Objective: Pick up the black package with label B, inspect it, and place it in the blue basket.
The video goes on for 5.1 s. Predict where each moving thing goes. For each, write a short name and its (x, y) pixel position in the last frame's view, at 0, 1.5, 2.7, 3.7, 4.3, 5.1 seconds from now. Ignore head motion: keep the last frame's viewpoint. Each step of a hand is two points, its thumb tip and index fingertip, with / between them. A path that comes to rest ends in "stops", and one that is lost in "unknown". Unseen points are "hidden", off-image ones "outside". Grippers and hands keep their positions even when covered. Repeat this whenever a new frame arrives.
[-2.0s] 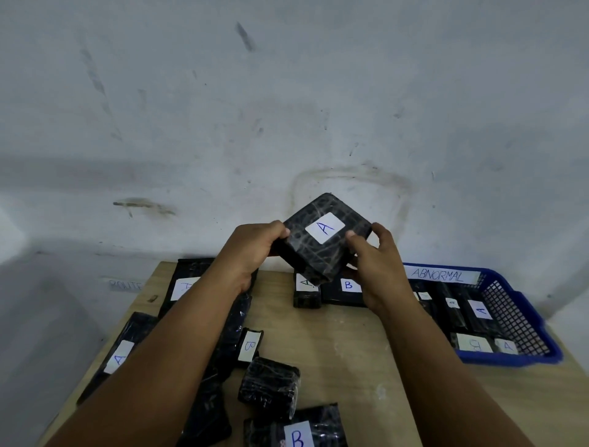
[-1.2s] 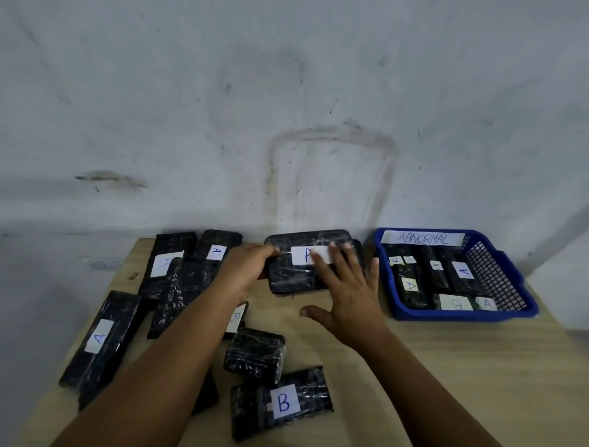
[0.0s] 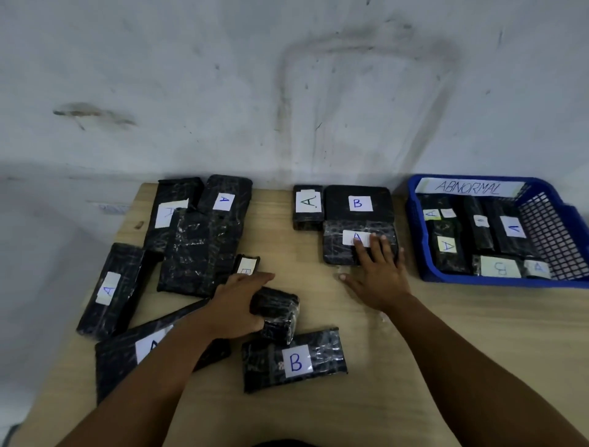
flat black package labeled A: (359, 242) (363, 267) stops
squarish black package labeled B: (274, 313) (297, 87) (303, 93) (312, 110) (315, 102) (285, 112)
left hand: (264, 319)/(277, 274) (257, 78)/(272, 97) (265, 81)/(278, 70) (272, 107)/(278, 96) (276, 121)/(267, 45) (262, 86)/(279, 91)
right hand: (341, 269)/(359, 233) (321, 122)/(367, 45) (321, 57)/(375, 37) (352, 87)/(342, 88) (384, 57)/(350, 103) (352, 74)/(355, 90)

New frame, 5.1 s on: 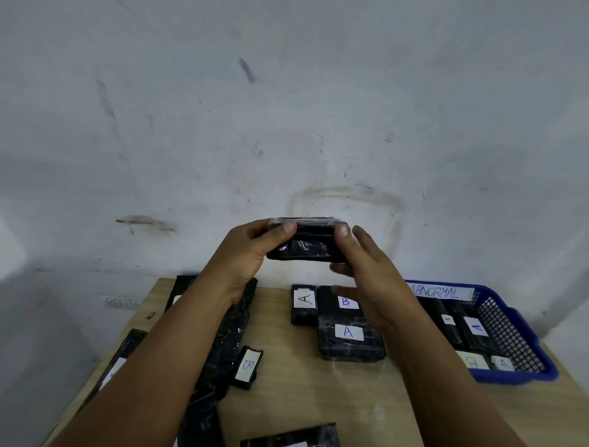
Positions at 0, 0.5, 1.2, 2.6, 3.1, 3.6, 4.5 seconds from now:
squarish black package labeled B: (307, 239) (311, 252) (312, 249) (310, 244) (307, 256) (308, 251) (310, 237)
left hand: (296, 227)/(301, 228) (296, 239)/(298, 249) (298, 247)/(294, 219) (295, 237)/(294, 245) (297, 232)/(300, 231) (289, 224)/(296, 229) (287, 213)/(292, 232)
right hand: (339, 225)/(338, 225) (324, 249)/(343, 232) (339, 226)/(326, 241) (312, 263)/(342, 223) (315, 257)/(312, 246) (311, 255)/(313, 235) (323, 245)/(330, 227)

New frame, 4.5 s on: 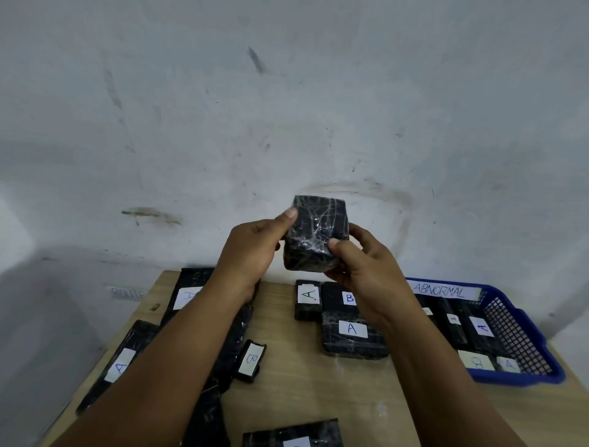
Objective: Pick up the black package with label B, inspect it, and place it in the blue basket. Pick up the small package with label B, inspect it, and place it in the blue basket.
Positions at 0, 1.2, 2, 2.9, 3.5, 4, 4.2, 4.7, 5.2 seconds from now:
squarish black package labeled B: (317, 233) (325, 235) (322, 259) (413, 325) (428, 284) (412, 293) (413, 291) (416, 296) (416, 296)
small black package labeled B: (250, 360) (250, 360) (250, 360) (250, 360) (250, 360) (250, 360) (250, 360) (252, 357) (277, 335)
left hand: (295, 208)/(298, 228) (306, 245)/(307, 209) (304, 228)/(308, 218) (360, 336)/(352, 321) (362, 330)/(359, 319) (350, 335)/(350, 326) (341, 340)/(340, 331) (257, 387)/(239, 363) (276, 351)/(266, 318)
right hand: (330, 241)/(337, 223) (345, 222)/(335, 222) (336, 272)/(336, 245) (404, 344)/(424, 326) (421, 298)/(434, 289) (403, 301)/(415, 292) (405, 292)/(419, 288) (312, 391)/(315, 376) (307, 377)/(312, 360)

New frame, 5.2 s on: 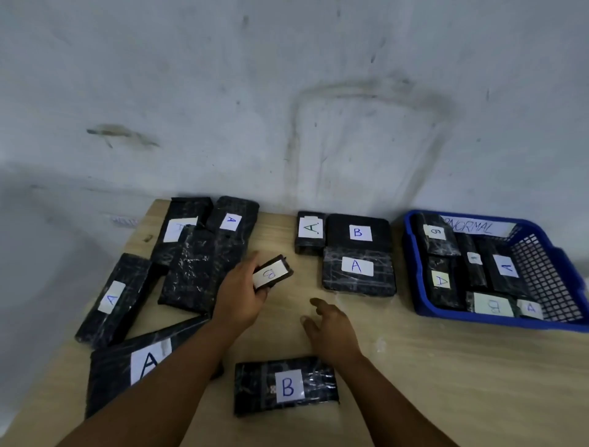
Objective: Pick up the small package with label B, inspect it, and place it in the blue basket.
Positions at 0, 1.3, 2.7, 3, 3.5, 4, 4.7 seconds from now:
small black package labeled B: (271, 273) (332, 74) (331, 108) (321, 106) (328, 103) (321, 107) (326, 105)
left hand: (269, 289)/(258, 255) (288, 60)/(289, 20) (307, 63)/(328, 91) (301, 96)/(311, 67) (300, 104)/(310, 72) (294, 106)/(305, 80) (284, 62)/(302, 96)
right hand: (302, 315)/(310, 297) (344, 85)/(336, 100) (336, 100)/(349, 80) (364, 70)/(369, 87) (339, 97)/(340, 97) (345, 84)/(328, 94) (329, 117)/(361, 48)

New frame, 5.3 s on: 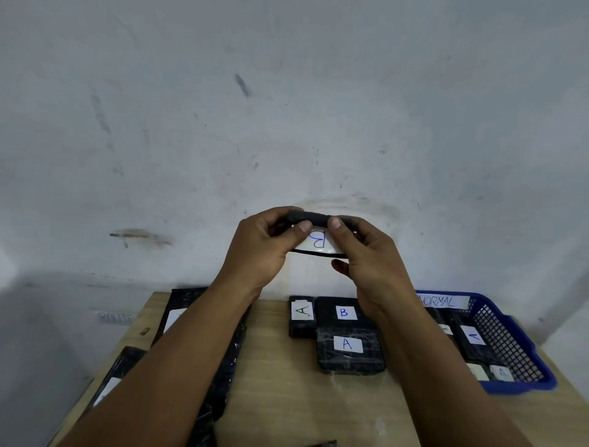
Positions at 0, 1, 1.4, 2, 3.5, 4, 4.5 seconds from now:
small black package labeled B: (319, 234) (313, 238) (317, 239) (306, 250) (315, 287) (323, 301) (354, 319)
left hand: (307, 224)/(311, 217) (303, 227)/(303, 222) (307, 241)/(299, 220) (299, 237)/(305, 231) (305, 258)/(304, 247) (312, 275)/(314, 264) (336, 300)/(328, 296)
right hand: (331, 218)/(325, 221) (324, 230)/(316, 219) (336, 217)/(319, 226) (313, 251)/(320, 231) (321, 287)/(311, 271) (335, 267)/(322, 273) (335, 332)/(350, 310)

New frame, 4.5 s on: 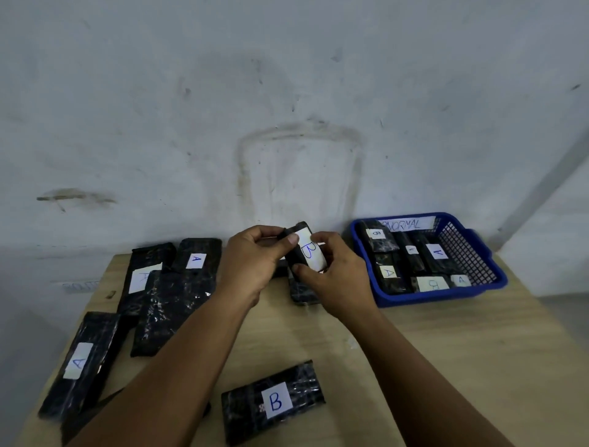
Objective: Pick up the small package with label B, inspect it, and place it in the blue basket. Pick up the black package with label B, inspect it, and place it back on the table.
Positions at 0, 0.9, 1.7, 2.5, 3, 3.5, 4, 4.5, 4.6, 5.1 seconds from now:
small black package labeled B: (306, 249) (443, 243) (444, 229) (438, 241) stops
long black package labeled B: (273, 401) hidden hidden (296, 389) (274, 315) (233, 156) (218, 153) (224, 167) (232, 167) (239, 169)
left hand: (294, 234)/(285, 231) (372, 315)/(375, 312) (380, 331)/(379, 322) (286, 397)/(266, 370) (269, 341)/(252, 288) (233, 178)/(201, 144) (230, 170)/(179, 141) (204, 162)/(195, 158) (211, 167)/(195, 150) (224, 181)/(209, 165)
right hand: (295, 266)/(309, 242) (431, 257)/(438, 251) (433, 245)/(442, 241) (317, 358)/(318, 344) (299, 309)/(315, 286) (297, 169)/(305, 154) (257, 173)/(300, 148) (282, 160)/(311, 148) (283, 156)/(311, 152) (308, 158)/(319, 157)

